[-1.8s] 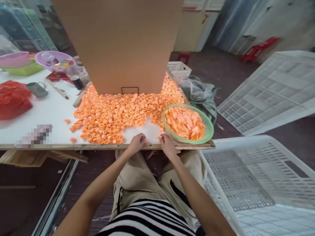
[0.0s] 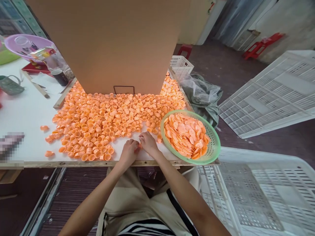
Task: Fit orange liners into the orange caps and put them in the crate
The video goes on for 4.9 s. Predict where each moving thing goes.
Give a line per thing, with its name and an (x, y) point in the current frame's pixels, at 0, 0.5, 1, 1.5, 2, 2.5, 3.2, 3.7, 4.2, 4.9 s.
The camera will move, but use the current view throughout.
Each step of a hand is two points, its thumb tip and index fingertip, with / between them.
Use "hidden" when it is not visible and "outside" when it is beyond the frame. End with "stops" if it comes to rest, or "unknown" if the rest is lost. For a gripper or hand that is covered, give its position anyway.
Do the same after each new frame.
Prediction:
left hand: (138, 147)/(140, 144) (134, 146)/(136, 145) (133, 138)/(134, 137) (133, 140)/(136, 135) (131, 146)/(134, 140) (114, 150)/(115, 147) (112, 148)/(114, 146) (114, 149)/(116, 145) (126, 152)/(127, 154) (126, 151)/(128, 150)
right hand: (141, 138)/(138, 137) (137, 133)/(133, 129) (140, 137)/(137, 132) (142, 137)/(138, 135) (141, 137)/(137, 136) (135, 141)/(131, 140) (115, 142)/(111, 141) (120, 145)/(119, 144) (147, 146)/(144, 146) (182, 129)/(183, 126)

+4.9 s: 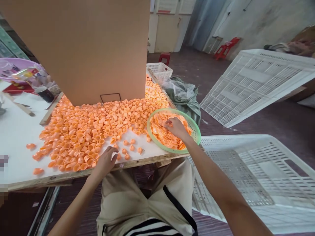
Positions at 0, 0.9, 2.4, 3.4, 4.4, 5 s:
orange cap with liner: hidden (136, 150) (136, 150) (216, 154) (246, 189) (246, 189)
left hand: (116, 155)/(118, 154) (129, 153)/(133, 153) (136, 152)/(135, 150) (165, 135)/(165, 135) (123, 155)/(123, 157) (130, 150)/(130, 151)
right hand: (165, 126)/(166, 123) (135, 148)/(136, 149) (137, 150)/(138, 149) (192, 148)/(193, 146) (128, 151)/(132, 151) (131, 149)/(134, 149)

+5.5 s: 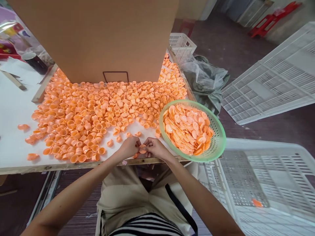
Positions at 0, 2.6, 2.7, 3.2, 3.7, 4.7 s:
green basket of orange liners: (192, 130) hidden (120, 86) stops
orange cap with liner: (143, 149) hidden hidden (285, 204) stops
right hand: (139, 147)/(144, 145) (155, 116)/(158, 106) (148, 117)/(150, 106) (158, 138)/(156, 131) (164, 145)/(160, 144) (193, 150)/(194, 144)

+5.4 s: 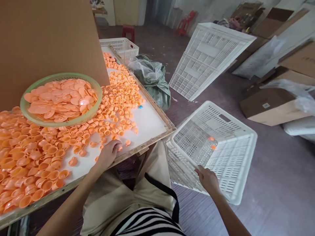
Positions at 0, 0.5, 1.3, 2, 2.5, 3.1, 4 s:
large white plastic crate: (212, 151) (198, 154) stops
left hand: (119, 145)/(122, 145) (119, 146)/(121, 145) (118, 149)/(119, 149) (111, 157)/(115, 156) (113, 155)/(116, 155) (111, 150)/(117, 149) (112, 139)/(113, 138)

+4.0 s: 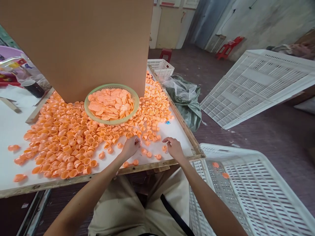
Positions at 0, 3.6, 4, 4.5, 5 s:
left hand: (139, 144)/(140, 144) (124, 163)/(126, 161) (124, 159)/(127, 157) (126, 157)/(128, 155) (162, 147)/(161, 144)
right hand: (168, 143)/(163, 142) (148, 141)/(147, 141) (148, 119)/(144, 119) (126, 108)/(125, 109) (169, 144)/(169, 145)

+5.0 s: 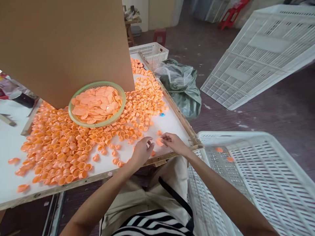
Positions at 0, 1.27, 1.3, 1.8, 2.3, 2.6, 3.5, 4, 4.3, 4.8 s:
orange cap with liner: (160, 142) (160, 142) (160, 142) (228, 169) hidden hidden hidden (229, 199) (229, 199) hidden
orange cap with liner: hidden hidden hidden hidden hidden (162, 129) (161, 131) (161, 131) (160, 132) (230, 150)
left hand: (152, 144)/(153, 141) (160, 143)/(159, 141) (161, 143)/(159, 140) (113, 111)/(111, 108) (107, 109)/(108, 108) (155, 123)/(154, 123) (163, 130)/(159, 130) (160, 132)/(158, 128) (159, 132)/(158, 130) (123, 117)/(125, 115)
right hand: (161, 140)/(161, 140) (157, 141)/(162, 142) (157, 141)/(162, 142) (217, 149)/(219, 146) (171, 141)/(168, 139) (165, 133)/(162, 125) (162, 129)/(164, 131) (161, 129)/(164, 131) (159, 130)/(162, 132) (224, 140)/(231, 140)

